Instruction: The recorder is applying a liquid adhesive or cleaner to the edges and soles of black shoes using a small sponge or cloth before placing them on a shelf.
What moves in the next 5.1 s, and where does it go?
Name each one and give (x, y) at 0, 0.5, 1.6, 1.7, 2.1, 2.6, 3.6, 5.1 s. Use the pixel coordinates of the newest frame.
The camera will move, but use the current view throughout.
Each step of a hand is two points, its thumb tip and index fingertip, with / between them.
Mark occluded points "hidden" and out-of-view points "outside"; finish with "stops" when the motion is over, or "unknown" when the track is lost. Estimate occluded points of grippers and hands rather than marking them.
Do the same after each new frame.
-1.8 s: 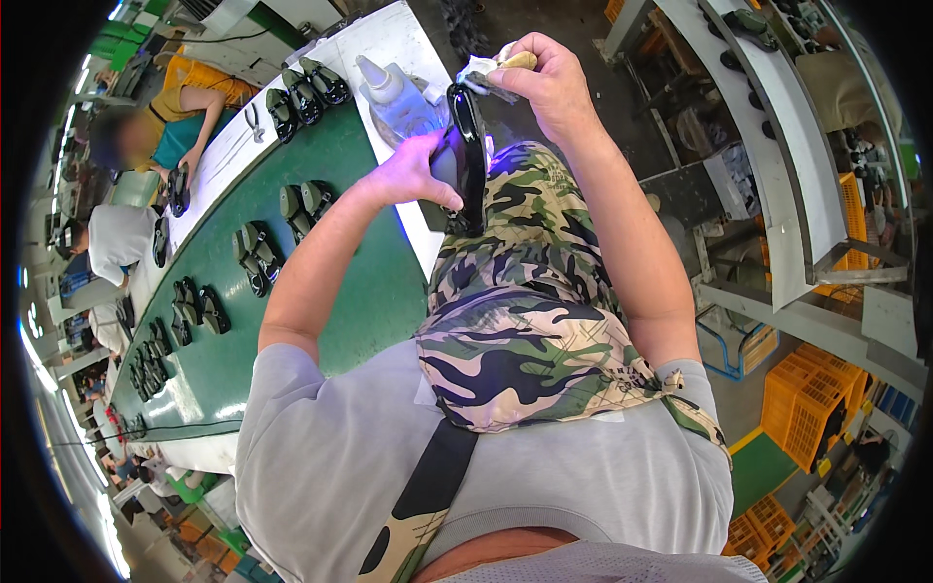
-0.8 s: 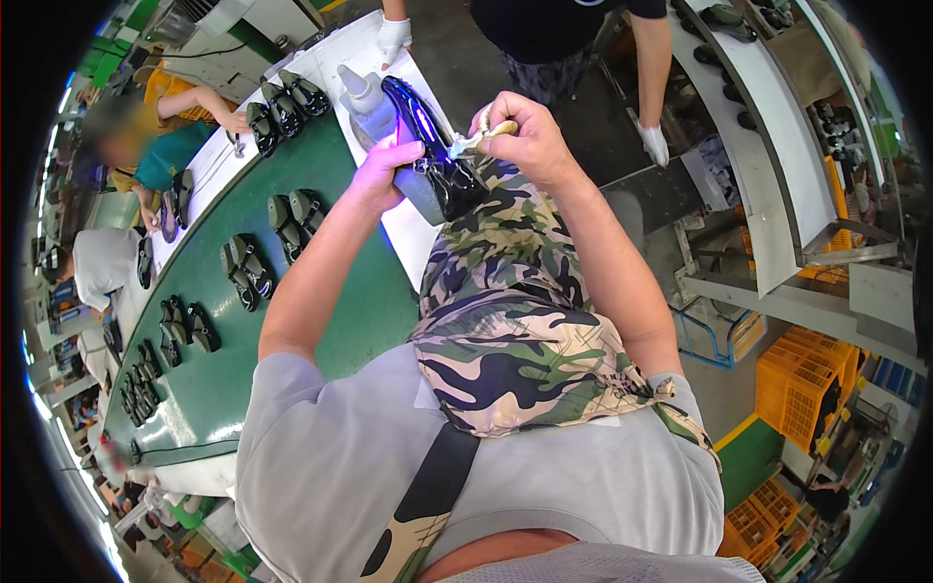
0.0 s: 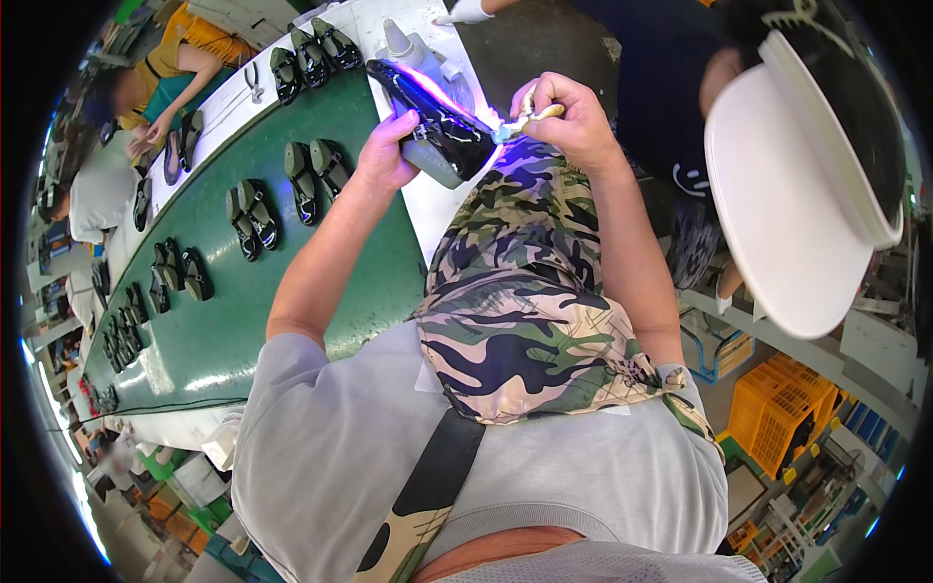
small cloth-tipped applicator: (520, 121) (511, 108) (629, 173) (625, 173) (627, 175) (629, 168) (612, 134) (515, 97)
glossy black shoe: (433, 124) (428, 120) (759, 21) (791, 34) hidden hidden hidden hidden
glossy black shoe: (300, 182) (300, 182) hidden hidden hidden (320, 163) (344, 236) (455, 140)
left hand: (415, 114)/(432, 95) (398, 118)/(426, 88) (760, 36)/(754, 11) (802, 49)/(798, 27) (715, 134)/(727, 104) (343, 198)/(322, 196) (346, 252)/(352, 228) (473, 163)/(473, 122)
right hand: (526, 126)/(544, 116) (512, 111)/(525, 104) (629, 173)/(631, 180) (628, 173)/(631, 180) (632, 177)/(636, 178) (637, 162)/(636, 164) (624, 130)/(622, 132) (514, 95)/(523, 93)

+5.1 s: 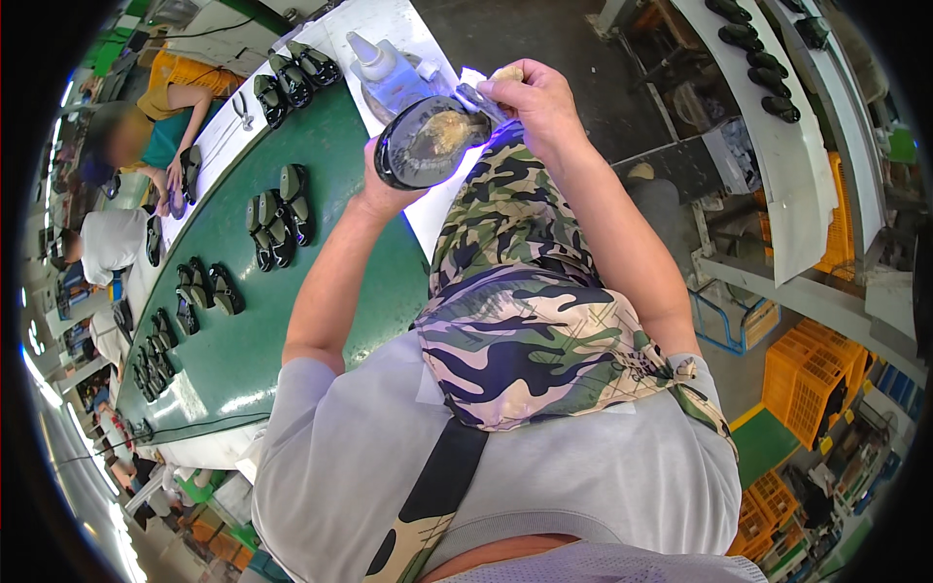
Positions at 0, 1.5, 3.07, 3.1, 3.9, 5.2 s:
small cloth-tipped applicator: (485, 87) (543, 137) (628, 152) (625, 151) (632, 150) (474, 64)
glossy black shoe: (430, 141) (449, 121) (856, 73) (854, 73) hidden hidden
glossy black shoe: (297, 204) (297, 204) hidden hidden (320, 173) (387, 149)
left hand: (456, 161)/(449, 120) (453, 141)/(459, 103) unknown
right hand: (483, 85)/(494, 82) (547, 140)/(562, 132) (630, 151)/(633, 157) (631, 151)/(634, 157) (640, 143)/(639, 145) (478, 67)/(490, 56)

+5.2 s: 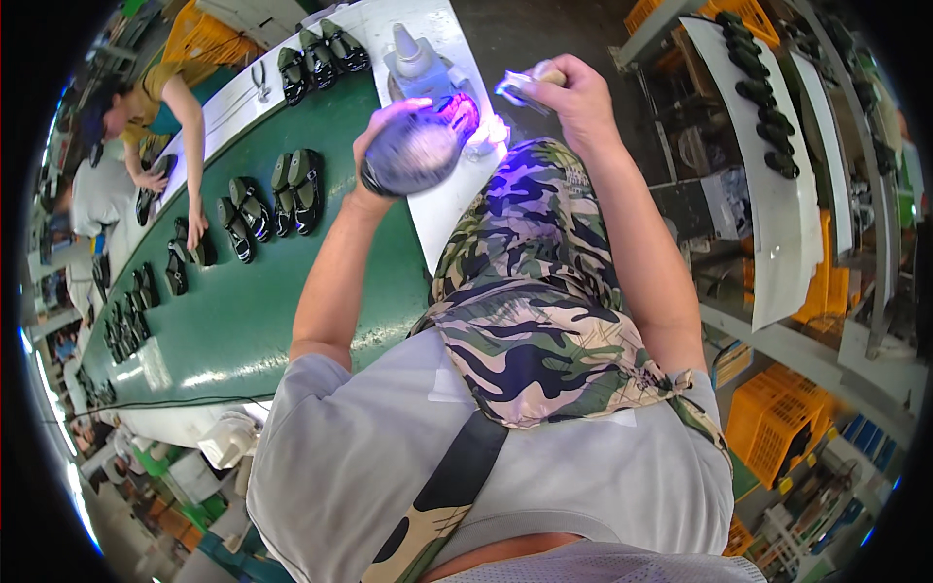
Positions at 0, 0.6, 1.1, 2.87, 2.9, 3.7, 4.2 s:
small cloth-tipped applicator: (522, 83) (528, 114) (568, 85) (604, 157) (605, 155) (628, 188) (628, 190)
glossy black shoe: (418, 147) (479, 159) (507, 157) (515, 114) (518, 113) hidden hidden
left hand: (440, 150)/(425, 110) (485, 145)/(489, 112) (493, 203)/(502, 150) (542, 135)/(527, 90) (543, 138)/(529, 91) unknown
right hand: (526, 86)/(538, 79) (527, 109)/(535, 103) (568, 89)/(581, 83) (599, 159)/(610, 160) (600, 157)/(611, 158) (630, 184)/(632, 193) (636, 193)/(638, 196)

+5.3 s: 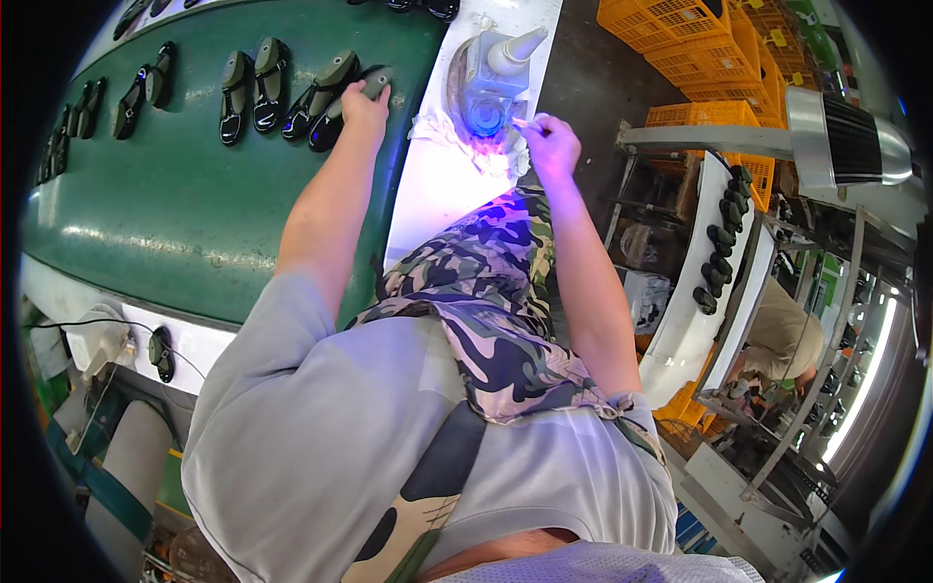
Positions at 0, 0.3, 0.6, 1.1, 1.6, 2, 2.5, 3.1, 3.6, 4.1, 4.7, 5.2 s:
small cloth-tipped applicator: (525, 125) (490, 118) (490, 121) (504, 127) (570, 126) (599, 163) (649, 184) (637, 189) (601, 232) (607, 276) (623, 262) (598, 267)
glossy black shoe: (350, 106) (359, 132) (378, 170) (409, 125) (467, 164) (519, 187) (550, 182) (532, 222) (551, 214) (570, 193) (605, 185) (840, 297)
left hand: (358, 84)/(363, 84) (374, 145)/(374, 136) (365, 183)/(381, 162) (428, 156)/(422, 115) (493, 150)/(511, 117) (536, 180)/(570, 149) (519, 215)/(535, 185) (511, 248)/(534, 222) (542, 229)/(558, 211) (571, 200)/(582, 188) (598, 211)/(614, 176) (823, 315)/(842, 287)
right hand: (527, 130)/(536, 129) (495, 120)/(499, 118) (494, 121)/(497, 118) (510, 127)/(517, 127) (578, 134)/(587, 133) (599, 167)/(608, 167) (645, 189)/(653, 189) (638, 194)/(648, 201) (601, 238)/(612, 243) (609, 281)/(618, 286) (620, 269)/(626, 275) (602, 273)/(599, 276)

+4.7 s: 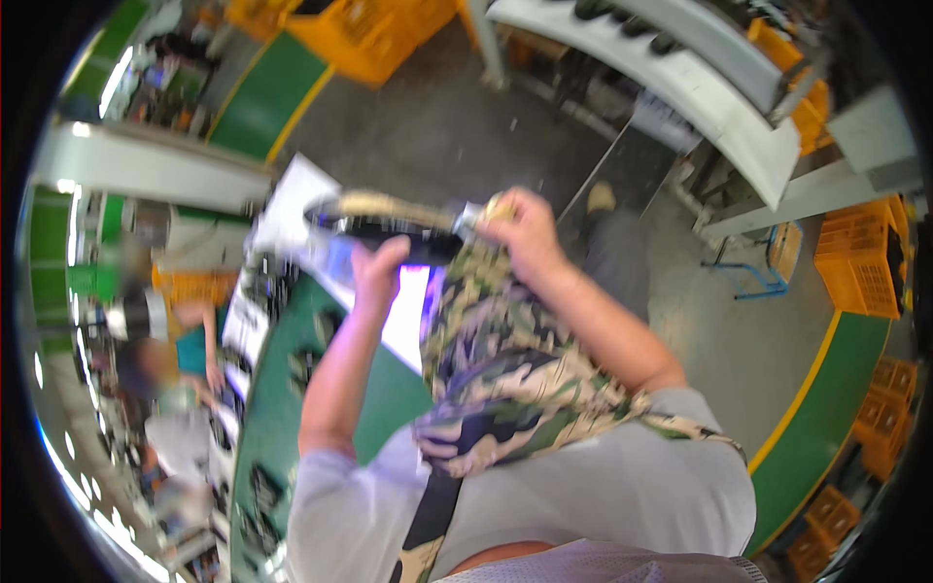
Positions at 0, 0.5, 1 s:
small cloth-tipped applicator: (477, 217) (542, 204) (549, 208)
glossy black shoe: (386, 230) outside hidden
left hand: (402, 246)/(389, 210) outside unknown
right hand: (484, 223)/(496, 214) (549, 201)/(556, 203) (552, 204)/(558, 207)

